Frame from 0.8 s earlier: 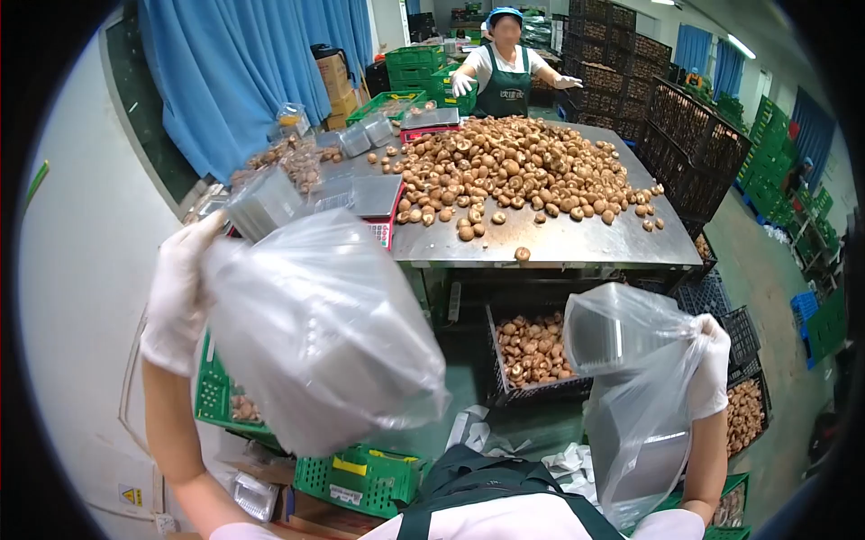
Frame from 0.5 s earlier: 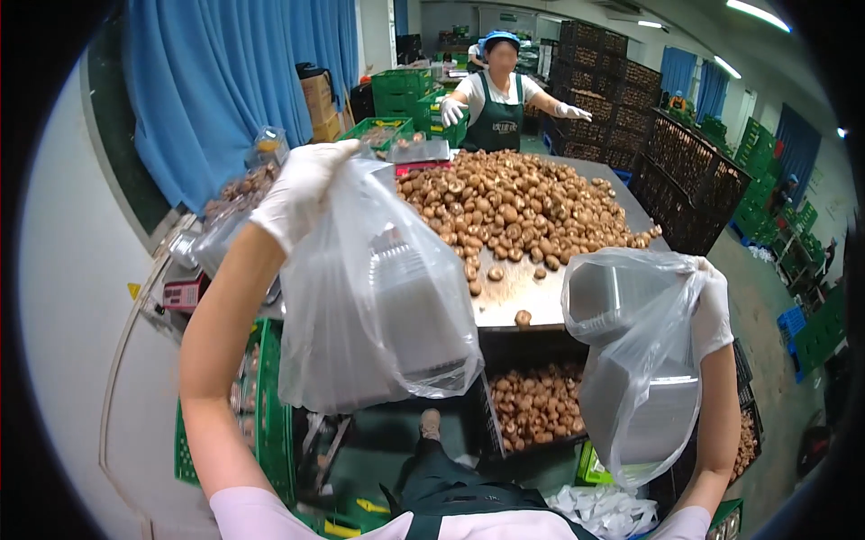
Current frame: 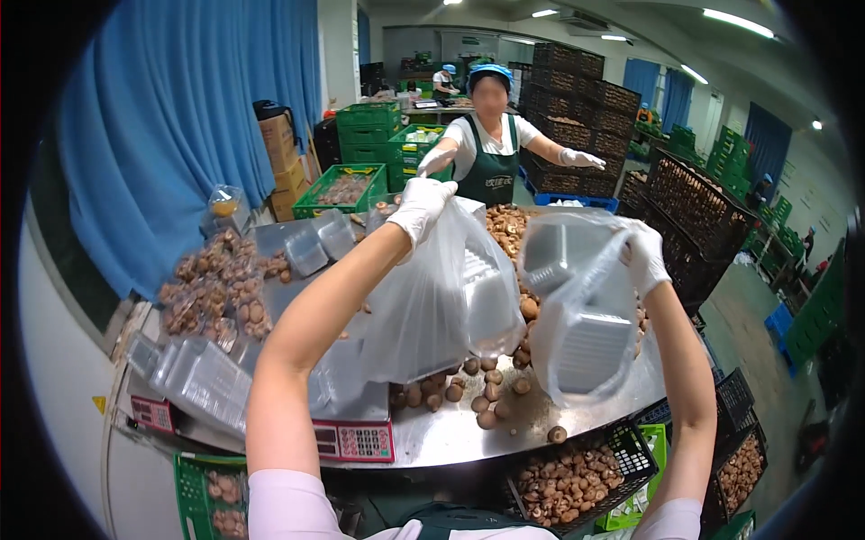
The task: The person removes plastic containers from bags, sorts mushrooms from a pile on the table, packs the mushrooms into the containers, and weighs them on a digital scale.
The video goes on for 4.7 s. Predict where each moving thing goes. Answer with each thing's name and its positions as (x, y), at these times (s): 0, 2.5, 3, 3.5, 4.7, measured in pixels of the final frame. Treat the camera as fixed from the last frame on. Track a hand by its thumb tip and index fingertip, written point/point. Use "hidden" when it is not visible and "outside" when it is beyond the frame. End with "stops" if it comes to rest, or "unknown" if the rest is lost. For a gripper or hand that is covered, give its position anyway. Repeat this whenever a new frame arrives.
clear clamshell container: hidden (312, 372) (297, 380) (330, 372) (334, 374)
left hand: (455, 186)/(448, 198) (311, 358)/(304, 355) (344, 385)/(330, 378) (365, 392)/(359, 383) (483, 412)/(480, 409)

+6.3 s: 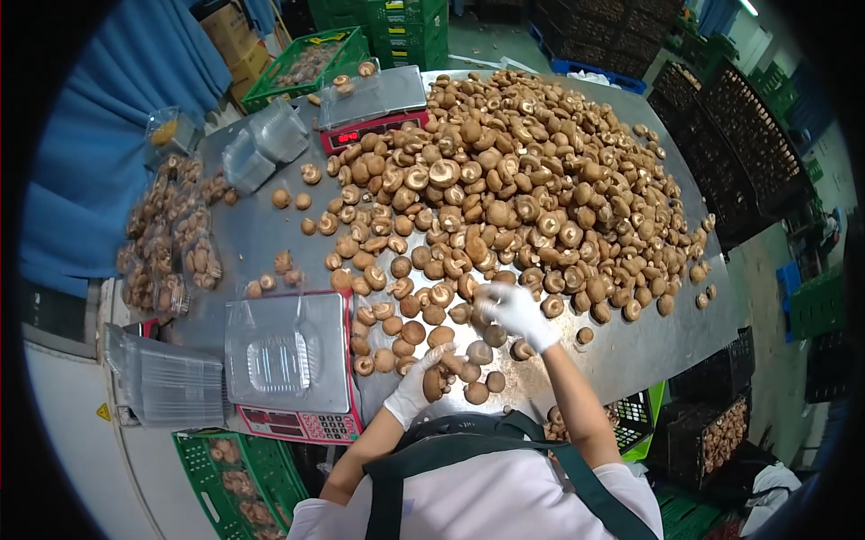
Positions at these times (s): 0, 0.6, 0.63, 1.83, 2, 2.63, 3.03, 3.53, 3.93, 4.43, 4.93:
handful of brown mushrooms: (449, 373) (453, 377) (454, 378) (446, 378) (446, 377) (443, 385) (423, 402) (388, 377) (263, 353) (267, 362) (267, 362)
left hand: (438, 348)/(457, 347) (449, 356)/(465, 357) (453, 358)/(468, 360) (430, 339)/(461, 350) (427, 339)/(458, 347) (426, 352)/(450, 355) (407, 377)/(433, 375) (361, 371)/(391, 330) (281, 366)/(258, 339) (304, 348)/(285, 330) (456, 355)/(475, 333)
right hand: (481, 303)/(481, 287) (462, 314)/(472, 279) (462, 325)/(472, 288) (498, 287)/(501, 265) (498, 288)/(502, 264) (472, 320)/(475, 302) (428, 355)/(428, 329) (469, 340)/(466, 319) (500, 308)/(501, 284) (528, 312)/(525, 300) (518, 348)/(518, 336)

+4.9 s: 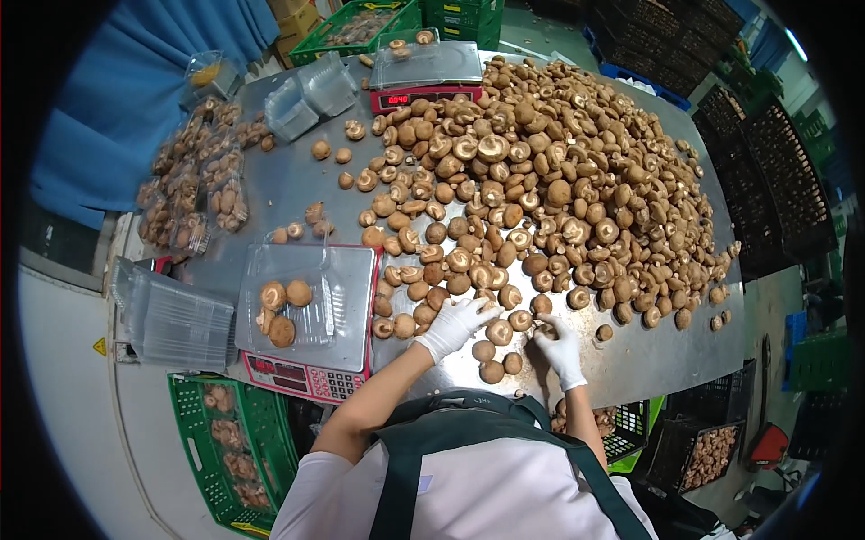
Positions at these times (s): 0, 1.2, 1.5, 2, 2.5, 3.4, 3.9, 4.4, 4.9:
handful of brown mushrooms: (473, 297) (445, 331) (432, 339) (428, 337) (408, 345) (289, 305) (289, 305) hidden hidden
brown shiitake mushroom: hidden (502, 332) (523, 334) (474, 350) (441, 329) hidden hidden hidden hidden
left hand: (474, 331)/(496, 312) (414, 301)/(451, 299) (410, 305)/(441, 312) (403, 307)/(430, 309) (376, 317)/(401, 311) (252, 304)/(244, 292) (251, 308)/(246, 298) (304, 317)/(274, 294) (284, 314)/(273, 299)
right hand: (537, 333)/(538, 322) (500, 338)/(501, 317) (531, 331)/(515, 320) (464, 374)/(461, 358) (456, 329)/(436, 338) (390, 290)/(383, 265) (364, 283)/(357, 264) (344, 304)/(335, 274) (327, 302)/(308, 271)

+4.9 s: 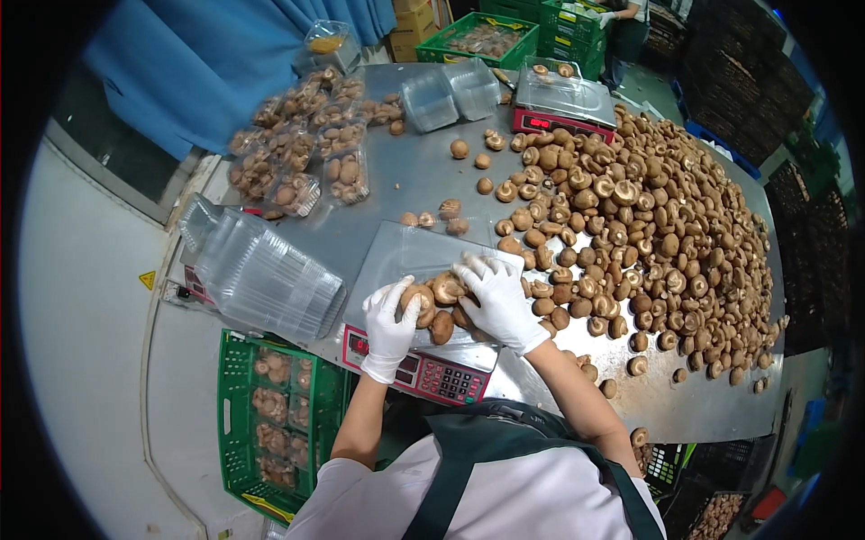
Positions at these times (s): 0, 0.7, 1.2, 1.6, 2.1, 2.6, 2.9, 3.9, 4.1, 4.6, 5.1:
clear clamshell container: (441, 294) (457, 297) (465, 294) (468, 293) (458, 292) (464, 294) (459, 293) (466, 284) (464, 301) (471, 301) (517, 362)
brown shiitake mushroom: hidden hidden (610, 384) (605, 389) (600, 376) (571, 355) (518, 331) hidden hidden hidden hidden
left hand: (416, 300)/(408, 282) (447, 323)/(448, 283) (457, 327)/(451, 277) (463, 328)/(451, 278) (435, 308)/(427, 275) (446, 315)/(442, 287) (425, 304)/(417, 278) (378, 224)/(389, 216) (380, 266)/(395, 257) (428, 344)/(425, 341) (460, 335)/(467, 315)
right hand: (467, 298)/(459, 264) (579, 304)/(578, 295) (611, 381)/(616, 374) (596, 399)/(604, 386) (605, 384)/(601, 367) (568, 373)/(581, 346) (526, 351)/(530, 327) (573, 335)/(573, 319) (554, 326)/(556, 307) (526, 329)/(524, 313) (569, 341)/(576, 339)

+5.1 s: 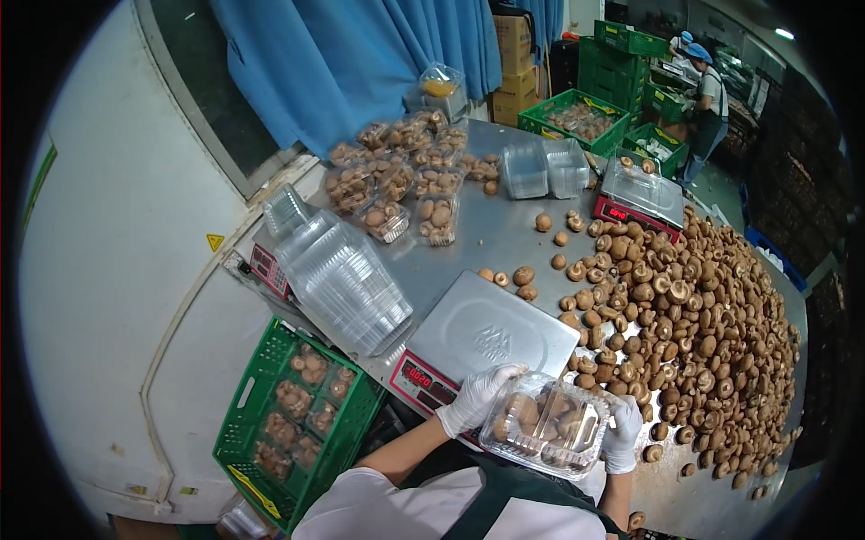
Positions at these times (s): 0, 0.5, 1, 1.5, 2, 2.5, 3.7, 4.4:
clear clamshell container: (546, 424) (541, 414) (562, 363) (428, 175) (474, 177) stops
clear clamshell container: hidden hidden hidden hidden (301, 240) (298, 234) (290, 213) (251, 189)
left hand: (508, 384)/(520, 367) (513, 373)/(531, 350) (539, 363)/(540, 333) (438, 249)/(433, 241) (332, 278)/(325, 271) (321, 276)/(321, 273) (302, 246)/(303, 245) (242, 206)/(239, 203)
right hand: (601, 411)/(608, 409) (591, 413)/(602, 407) (578, 426)/(582, 412) (575, 426)/(575, 418) (586, 422)/(585, 419) (586, 429)/(585, 426) (590, 460)/(588, 457) (620, 516)/(634, 510)

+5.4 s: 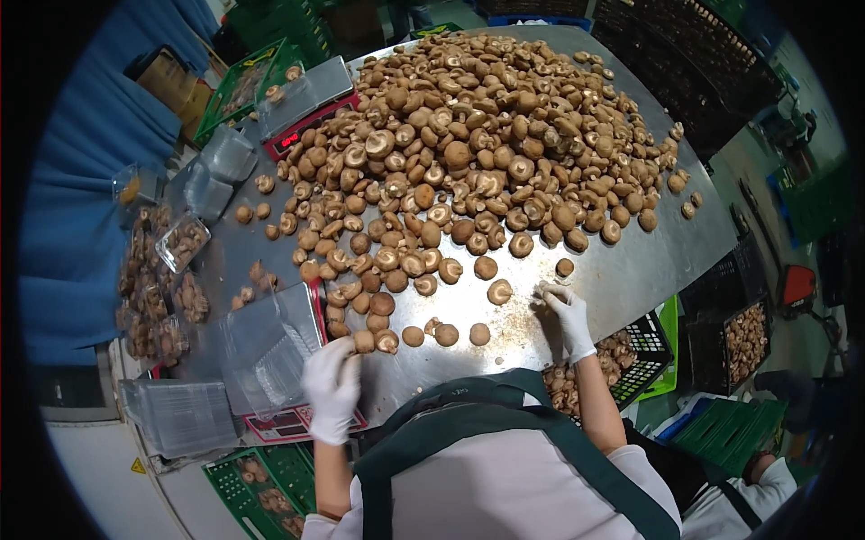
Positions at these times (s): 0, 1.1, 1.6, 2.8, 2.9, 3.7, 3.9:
handful of brown mushrooms: hidden hidden hidden (489, 256) (494, 262) (461, 282) (473, 285)
left hand: (354, 359)/(351, 345) (449, 321)/(426, 291) (438, 331)/(420, 296) (427, 336)/(420, 323) (421, 338)/(419, 324) (429, 332)/(430, 321) (429, 324)/(438, 315)
right hand: (544, 295)/(542, 289) (479, 286)/(474, 265) (513, 222)/(516, 196) (487, 258)/(486, 245) (494, 264)/(498, 261) (455, 276)/(449, 271) (478, 265)/(455, 279)

